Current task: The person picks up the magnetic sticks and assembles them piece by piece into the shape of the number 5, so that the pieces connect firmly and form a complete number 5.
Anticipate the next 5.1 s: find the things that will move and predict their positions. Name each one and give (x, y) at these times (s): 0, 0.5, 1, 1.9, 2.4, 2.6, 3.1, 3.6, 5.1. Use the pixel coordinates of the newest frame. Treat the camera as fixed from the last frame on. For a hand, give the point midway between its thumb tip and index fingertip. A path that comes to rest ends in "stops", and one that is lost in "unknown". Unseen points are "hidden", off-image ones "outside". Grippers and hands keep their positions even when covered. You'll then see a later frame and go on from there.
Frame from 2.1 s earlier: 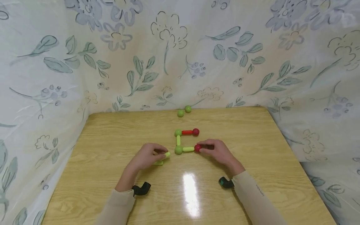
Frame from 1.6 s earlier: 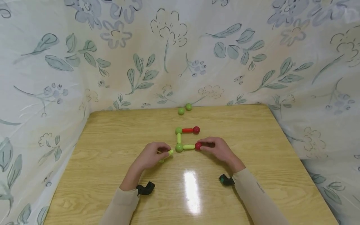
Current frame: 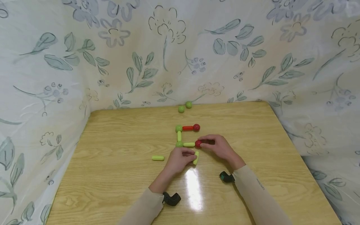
left hand: (198, 156) (200, 154) (200, 153) (202, 154) (203, 154) (202, 154) (202, 154) (202, 154) (176, 112)

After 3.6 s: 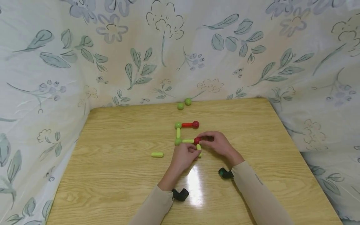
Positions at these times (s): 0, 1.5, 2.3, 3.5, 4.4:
green magnetic ball: (181, 106) (181, 106) (181, 106) (181, 106) (185, 117)
left hand: (201, 151) (175, 109) (177, 104) (182, 106) (186, 117)

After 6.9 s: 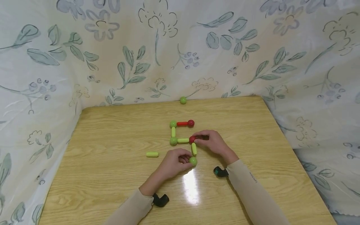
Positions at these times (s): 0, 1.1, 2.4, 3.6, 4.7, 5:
left hand: (195, 162) (196, 162) (196, 161) (179, 156) (149, 154) (149, 154)
right hand: (194, 139) (194, 138) (194, 139) (203, 147) (198, 161) (197, 161)

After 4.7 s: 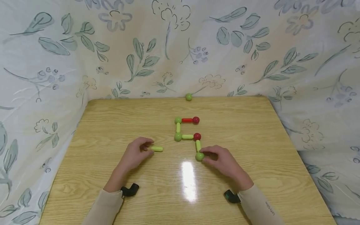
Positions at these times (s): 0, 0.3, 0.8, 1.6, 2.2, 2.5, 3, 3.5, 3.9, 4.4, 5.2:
light green magnetic stick: (156, 149) (157, 149) (157, 149) (165, 150) (178, 154) (181, 156) (187, 156) (189, 156) stops
left hand: (154, 148) (154, 148) (156, 150) (163, 152) (177, 156) (181, 158) (186, 157) (188, 157) (189, 158) (189, 156) (186, 151)

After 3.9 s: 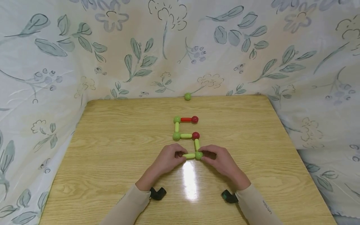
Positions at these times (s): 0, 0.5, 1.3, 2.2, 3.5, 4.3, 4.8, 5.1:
left hand: (188, 158) (188, 156) (184, 151) (173, 112) (183, 94) (190, 94) (190, 97) (188, 98)

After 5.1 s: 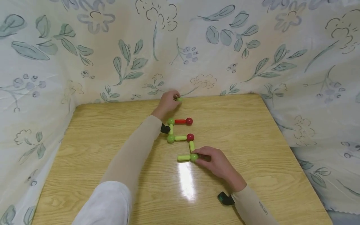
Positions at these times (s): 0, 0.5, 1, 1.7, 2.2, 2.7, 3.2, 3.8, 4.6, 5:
green magnetic ball: (179, 99) (174, 104) (168, 114) (163, 134) (162, 142) (168, 154) (170, 157) stops
left hand: (181, 100) (176, 104) (171, 114) (165, 134) (164, 143) (170, 155) (171, 158) (172, 159) (171, 139) (172, 138)

